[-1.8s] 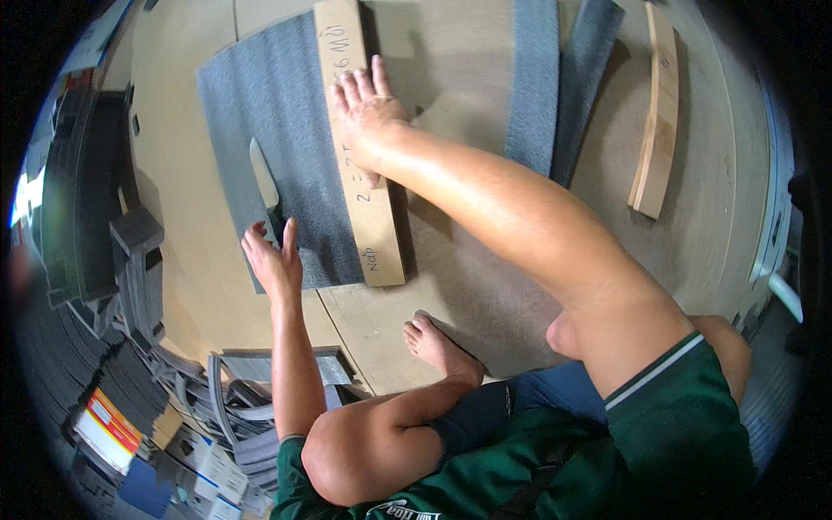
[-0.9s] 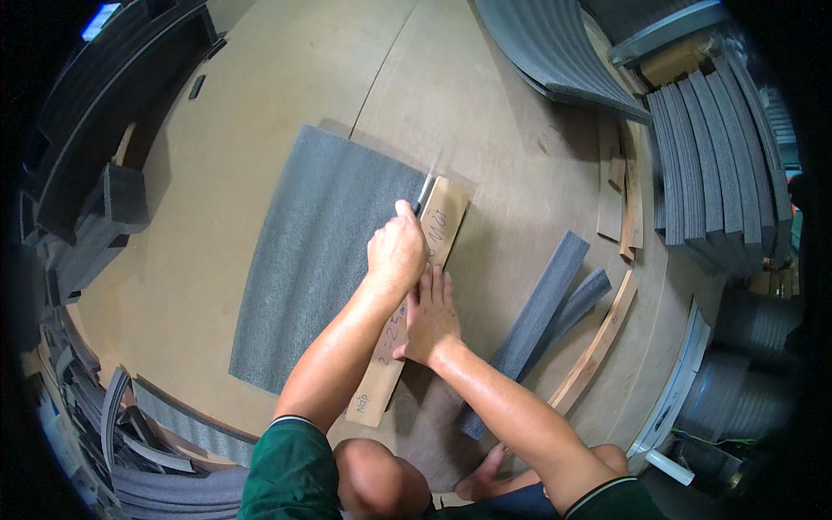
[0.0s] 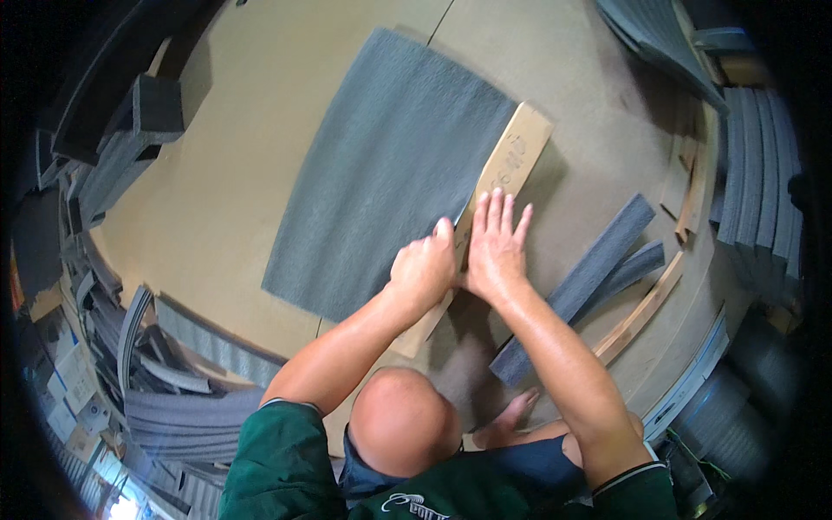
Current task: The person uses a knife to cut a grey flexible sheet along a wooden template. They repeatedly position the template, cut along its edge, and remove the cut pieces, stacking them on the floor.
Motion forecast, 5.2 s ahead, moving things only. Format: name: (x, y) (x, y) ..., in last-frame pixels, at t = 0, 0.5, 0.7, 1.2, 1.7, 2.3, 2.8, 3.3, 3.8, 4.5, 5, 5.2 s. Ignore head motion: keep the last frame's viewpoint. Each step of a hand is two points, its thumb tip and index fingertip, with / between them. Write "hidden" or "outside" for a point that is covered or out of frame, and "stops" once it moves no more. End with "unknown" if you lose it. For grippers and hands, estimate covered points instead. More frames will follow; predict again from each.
black-handled knife: (454, 225) (374, 365) (367, 373) (333, 344) (389, 212) (388, 219) (390, 224) (389, 224) (401, 240) (335, 228) stops
wooden template with handwriting: (472, 227) (468, 240) (466, 241) (463, 234) (459, 205) (475, 228) (580, 305) (475, 323) (583, 308) (436, 214) (440, 209) (437, 202)
grey foam strip: hidden hidden hidden hidden hidden hidden (555, 280) (477, 276) (556, 262) (571, 269) stops
left hand: (442, 252)/(436, 242) (371, 390)/(359, 382) (366, 398)/(353, 392) (331, 370)/(324, 361) (391, 236)/(387, 234) (388, 243)/(385, 241) (384, 250)/(385, 249) (382, 247)/(386, 248) (388, 263)/(385, 261) (373, 296)/(366, 246) (374, 314)/(388, 262) (383, 311)/(398, 261)
right hand: (457, 271)/(488, 194) (460, 279)/(492, 192) (460, 278)/(493, 190) (453, 270)/(492, 184) (431, 230)/(472, 225) (473, 236)/(475, 217) (583, 307)/(570, 293) (447, 347)/(452, 317) (599, 312)/(587, 294) (411, 254)/(423, 226) (426, 228)/(482, 204) (425, 218)/(475, 188)

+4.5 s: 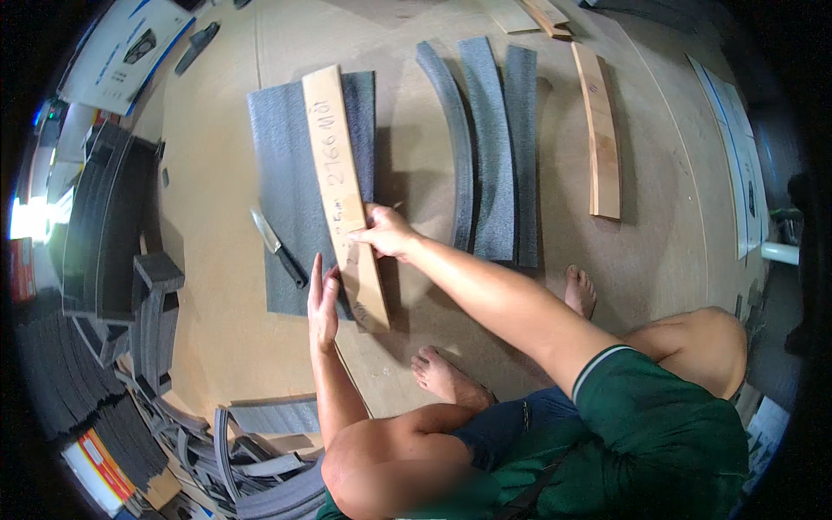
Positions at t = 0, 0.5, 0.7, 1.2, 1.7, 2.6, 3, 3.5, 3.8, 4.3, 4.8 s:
black-handled knife: (277, 248) (277, 248) (277, 248) (277, 248) (277, 248) (277, 248) (277, 248) (277, 248) (268, 248) (296, 149) (325, 101)
wooden template with handwriting: (342, 195) (349, 193) (345, 191) (351, 200) (348, 209) (344, 198) (343, 199) (346, 199) (356, 199) (366, 192) (376, 189)
left hand: (335, 277)/(322, 255) (373, 305)/(344, 254) (376, 296)/(348, 248) (365, 325)/(354, 275) (345, 326)/(352, 285) (342, 317)/(350, 287) (340, 318)/(348, 288) (351, 320)/(342, 288) (293, 259)/(279, 277) (319, 183)/(311, 186) (340, 121)/(338, 123)
right hand: (347, 233)/(346, 212) (354, 213)/(381, 167) (351, 208)/(372, 162) (350, 205)/(366, 151) (348, 204)/(364, 150) (350, 209)/(366, 151) (349, 207)/(334, 158) (365, 235)/(333, 160) (371, 235)/(343, 161) (375, 239)/(351, 165) (377, 242)/(357, 170)

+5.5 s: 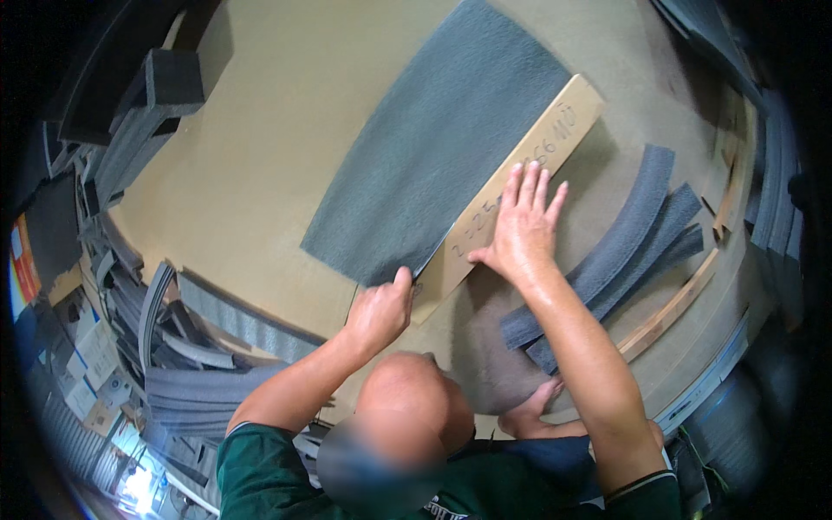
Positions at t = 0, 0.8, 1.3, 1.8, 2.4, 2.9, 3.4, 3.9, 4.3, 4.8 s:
black-handled knife: (419, 273) (315, 172) (427, 211) (525, 268) (323, 170) (379, 207) (431, 238) stops
wooden template with handwriting: (505, 200) (497, 194) (483, 186) (556, 217) (407, 136) (455, 169) (489, 181) (486, 171) (477, 176) (459, 170)
grey foam sheet: (429, 149) (441, 156) (400, 164) (400, 164) (400, 164) (452, 188) (467, 181) stops
grey foam strip: hidden hidden hidden (542, 233) (641, 279) stops
left hand: (409, 291)/(397, 287) (337, 222)/(322, 212) (410, 239)/(400, 224) (505, 303)/(492, 276) (347, 186)/(324, 178) (388, 220)/(373, 217) (442, 301)/(418, 260) (423, 294)/(424, 265) (411, 307)/(415, 277) (380, 295)/(406, 277)

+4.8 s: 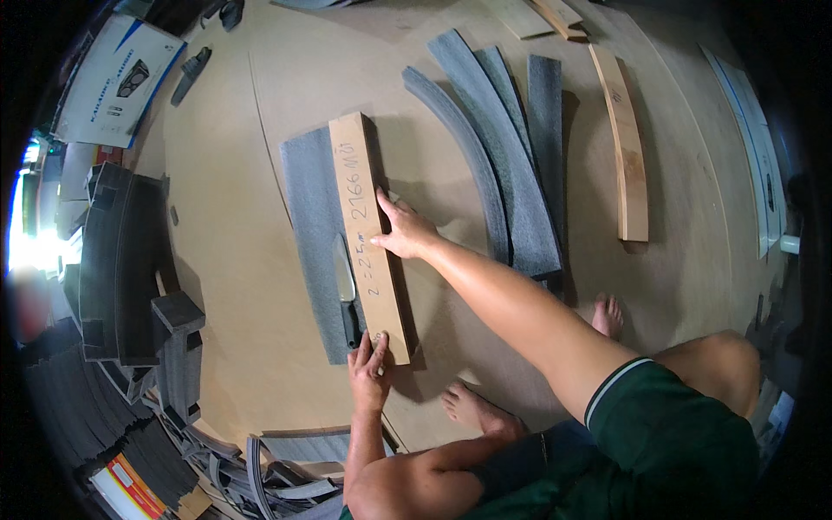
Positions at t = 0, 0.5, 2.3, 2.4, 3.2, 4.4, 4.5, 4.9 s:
black-handled knife: (347, 294) (347, 294) (347, 294) (347, 294) (345, 291) (339, 140) (342, 136) (347, 176)
wooden template with handwriting: (368, 238) (366, 237) (364, 238) (364, 237) (363, 241) (392, 228) stops
left hand: (386, 363)/(386, 335) (378, 358)/(382, 333) (377, 357)/(382, 335) (378, 357)/(382, 335) (351, 328)/(332, 323) (345, 153)/(349, 169) (347, 149)/(352, 164) (356, 188)/(356, 202)
right hand: (374, 242)/(383, 187) (370, 239)/(381, 183) (365, 235)/(349, 184) (365, 238)/(350, 186) (383, 274)/(350, 198) (398, 277)/(378, 206) stops

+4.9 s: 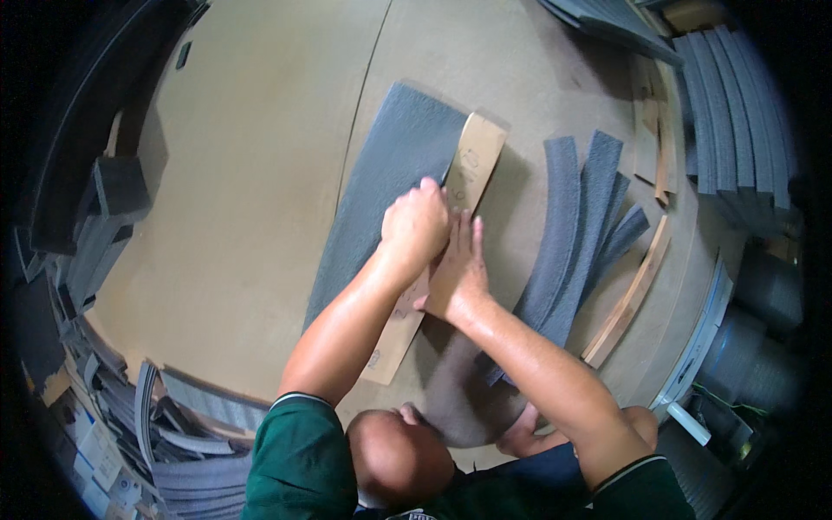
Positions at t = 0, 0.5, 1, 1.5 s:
black-handled knife: (445, 179) (344, 402) (292, 294) (304, 288)
wooden template with handwriting: (435, 250) (428, 256) (426, 255) (419, 257)
grey foam sheet: (377, 201) (377, 201) (374, 232) (353, 222)
left hand: (441, 195)/(425, 203) (342, 422)/(329, 421) (320, 325)/(308, 327) (336, 324)/(312, 316)
right hand: (422, 300)/(439, 220) (422, 296)/(443, 210) (420, 298)/(441, 207) (408, 299)/(453, 236)

